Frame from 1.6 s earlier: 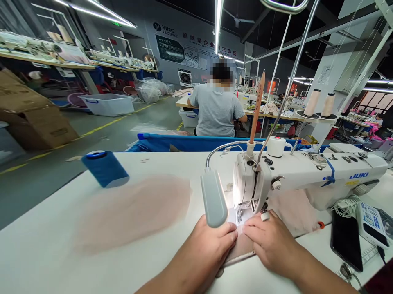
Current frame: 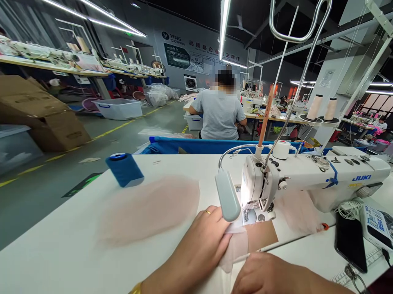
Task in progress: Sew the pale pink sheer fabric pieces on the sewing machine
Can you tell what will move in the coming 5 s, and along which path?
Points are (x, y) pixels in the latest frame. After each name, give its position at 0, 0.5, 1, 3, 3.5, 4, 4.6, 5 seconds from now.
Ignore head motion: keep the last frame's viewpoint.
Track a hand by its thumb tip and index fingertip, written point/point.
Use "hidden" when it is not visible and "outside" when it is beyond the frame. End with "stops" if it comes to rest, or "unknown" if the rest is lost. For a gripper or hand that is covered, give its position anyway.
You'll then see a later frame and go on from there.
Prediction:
pale pink sheer fabric piece: (235, 247) (245, 242) (248, 243) (247, 244) (246, 245) (256, 273) (253, 252) (253, 249)
left hand: (223, 229)/(228, 232) (229, 236)/(242, 232) (235, 237)/(249, 236) unknown
right hand: outside (251, 242)/(252, 245) (252, 240)/(253, 247) (254, 237)/(254, 248) (254, 238)/(249, 240) (257, 264)/(266, 269) (255, 234)/(254, 236) (258, 234)/(249, 237)

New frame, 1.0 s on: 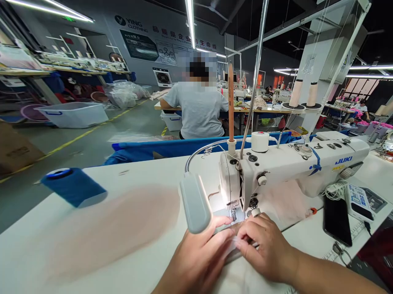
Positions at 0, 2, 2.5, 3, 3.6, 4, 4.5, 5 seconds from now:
pale pink sheer fabric piece: (235, 245) (234, 247) (233, 248) (245, 275) (244, 251) (244, 247) (245, 245) (235, 250)
right hand: (240, 240)/(242, 247) (241, 238)/(241, 248) (240, 239)/(235, 242) (246, 265)/(254, 269) (245, 232)/(244, 235) (249, 231)/(239, 236) (246, 225)/(236, 229) (238, 281)/(247, 263)

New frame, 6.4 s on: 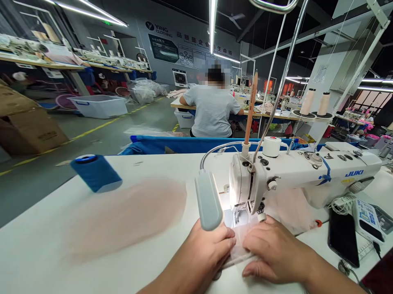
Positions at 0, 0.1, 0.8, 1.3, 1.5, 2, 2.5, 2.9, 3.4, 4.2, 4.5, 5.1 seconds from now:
pale pink sheer fabric piece: (239, 247) (238, 244) (238, 244) (236, 240) (236, 237) (233, 233) (236, 235) (237, 234) (239, 235) (241, 237) (239, 234) (238, 229)
right hand: (235, 280)/(249, 258) (236, 274)/(248, 255) (236, 263)/(246, 252) (238, 251)/(246, 242) (239, 249)/(246, 238) (244, 246)/(240, 236) (248, 249)/(243, 251) (252, 244)/(244, 247) (253, 243)/(246, 246) (253, 243)/(245, 246) (250, 240)/(241, 241) (242, 228)/(242, 237)

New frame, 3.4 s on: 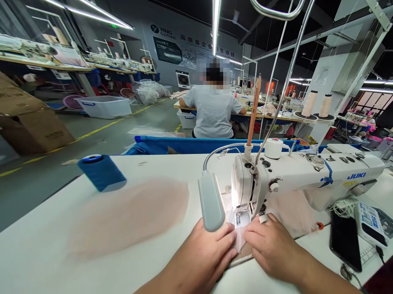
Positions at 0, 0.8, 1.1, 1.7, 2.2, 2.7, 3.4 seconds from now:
pale pink sheer fabric piece: (241, 237) (242, 239) (240, 235) (239, 231) (241, 236) (240, 233) (240, 224)
left hand: (233, 244)/(237, 248) (230, 248)/(241, 258) (230, 240)/(239, 252) (230, 231)/(232, 242) (230, 250)/(239, 258) unknown
right hand: (254, 245)/(247, 247) (254, 245)/(247, 248) (252, 242)/(242, 242) (243, 229)/(243, 238) (249, 241)/(249, 248) (250, 239)/(244, 241) (248, 230)/(239, 225)

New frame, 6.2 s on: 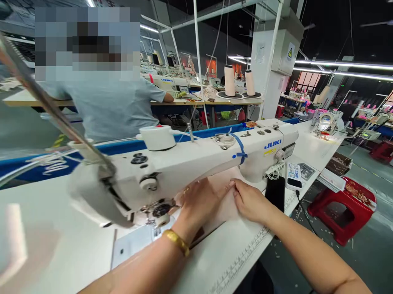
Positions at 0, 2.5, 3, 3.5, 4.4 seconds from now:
pale pink sheer fabric piece: hidden outside outside outside (155, 283)
right hand: (234, 193)/(229, 182) (170, 281)/(169, 283) outside outside/(160, 287) (164, 272)/(168, 258)

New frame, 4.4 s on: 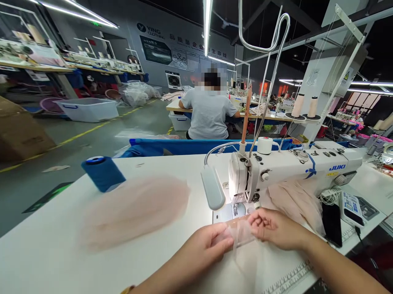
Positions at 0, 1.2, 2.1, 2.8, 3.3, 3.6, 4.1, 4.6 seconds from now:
pale pink sheer fabric piece: (241, 243) (237, 252) (238, 255) (237, 256) (238, 256) (236, 257) (238, 255) (239, 249)
left hand: (237, 241)/(219, 251) (233, 240)/(224, 244) (234, 238)/(228, 243) (233, 239)/(228, 243) (236, 237)/(223, 248) (235, 239)/(226, 247) (236, 231)/(220, 253) (229, 232)/(233, 243)
right hand: (247, 238)/(246, 230) (235, 240)/(236, 238) (236, 240)/(239, 240) (237, 240)/(240, 242) (237, 241)/(238, 240) (235, 241)/(237, 240) (237, 235)/(240, 235) (241, 225)/(238, 226)

